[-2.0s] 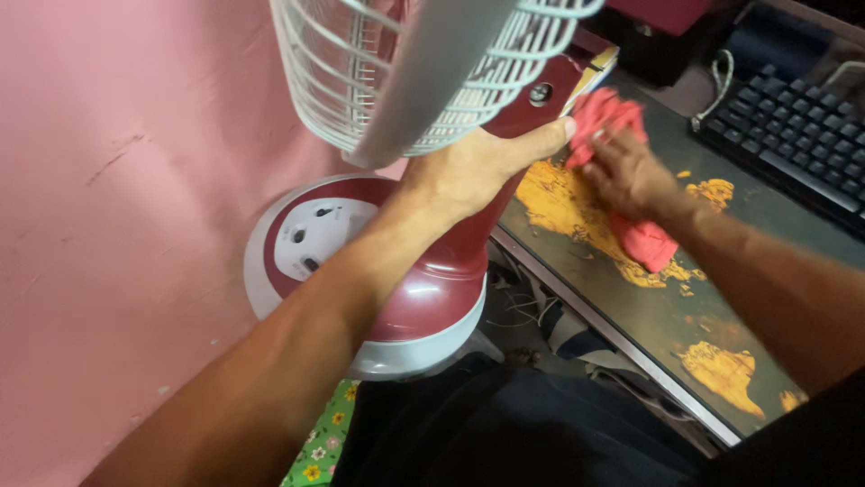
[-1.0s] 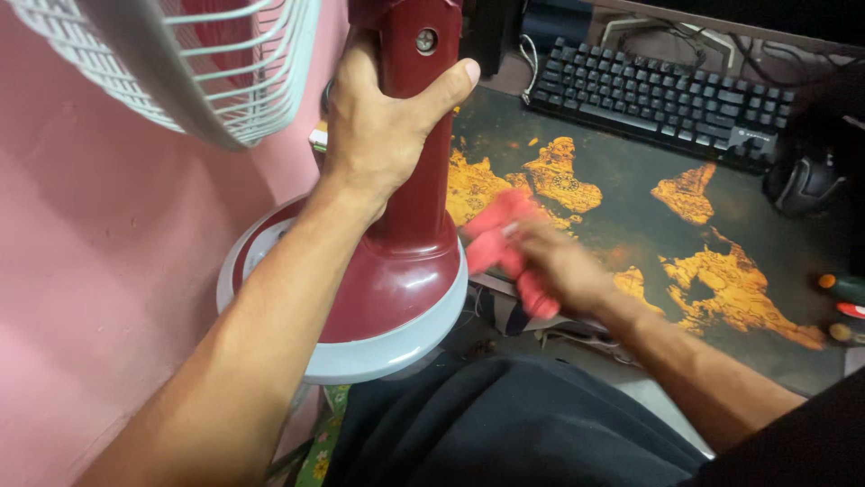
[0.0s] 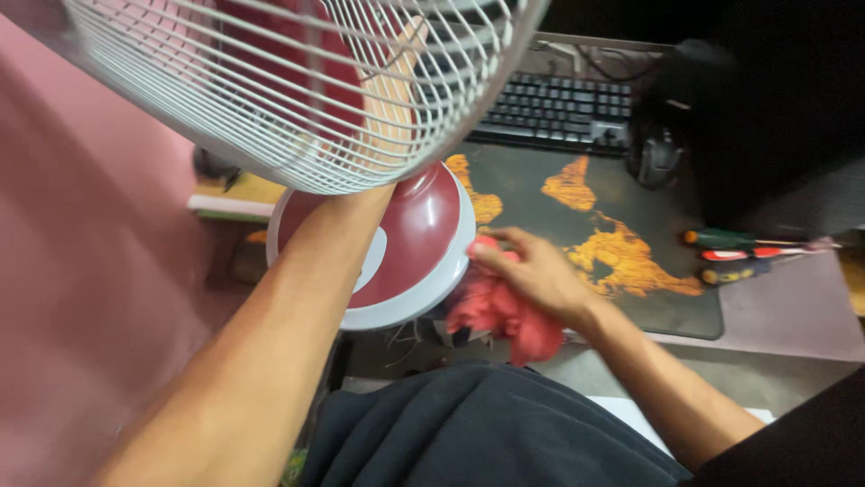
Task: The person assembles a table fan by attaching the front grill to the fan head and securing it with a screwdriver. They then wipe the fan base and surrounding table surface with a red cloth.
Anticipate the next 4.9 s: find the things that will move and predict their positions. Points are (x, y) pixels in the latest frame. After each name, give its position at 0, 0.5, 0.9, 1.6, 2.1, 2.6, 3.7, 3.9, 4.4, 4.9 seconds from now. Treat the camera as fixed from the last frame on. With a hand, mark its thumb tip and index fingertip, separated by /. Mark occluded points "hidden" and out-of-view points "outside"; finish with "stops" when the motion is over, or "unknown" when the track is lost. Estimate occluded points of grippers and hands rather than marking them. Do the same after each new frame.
maroon and white table fan: (358, 115) (385, 121) (395, 121) (414, 121) (457, 117) (452, 131) (328, 180) (331, 195) (335, 209) (312, 181)
red cloth: (500, 307) (478, 287) (472, 280) (435, 203) (373, 176) (372, 224) outside outside (577, 133) (482, 236)
left hand: (446, 63)/(417, 47) (471, 106)/(450, 84) (483, 106)/(467, 81) (440, 134)/(429, 109) (362, 207)/(369, 202) (307, 178)/(348, 192) (129, 104)/(194, 80) (178, 101)/(230, 85) (214, 109)/(259, 97) (350, 208)/(382, 198)
right hand: (483, 246)/(489, 248) (478, 234)/(473, 240) (478, 229)/(473, 235) (431, 239)/(423, 200) (386, 217)/(369, 194) (407, 264)/(382, 251) outside (263, 5)/outside outside (522, 184)/(512, 176)

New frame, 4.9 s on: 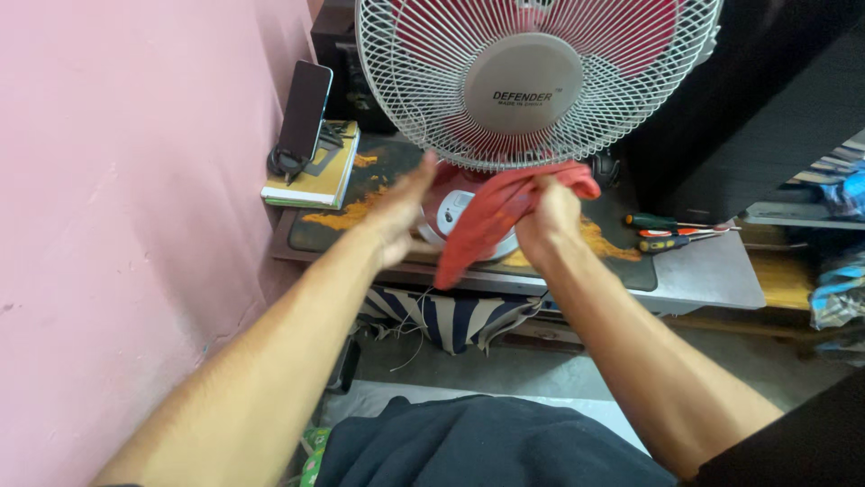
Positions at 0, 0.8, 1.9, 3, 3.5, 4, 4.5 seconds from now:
red cloth: (503, 206) (366, 210) (333, 198) stops
left hand: (426, 154)/(429, 164) (361, 176)/(350, 169) (385, 103)/(453, 189) (377, 116)/(443, 198) stops
right hand: (537, 167)/(528, 162) (536, 264)/(517, 265) (692, 158)/(618, 245) (696, 156)/(615, 252) (696, 155)/(616, 252) (695, 154)/(615, 251) (689, 155)/(613, 249)

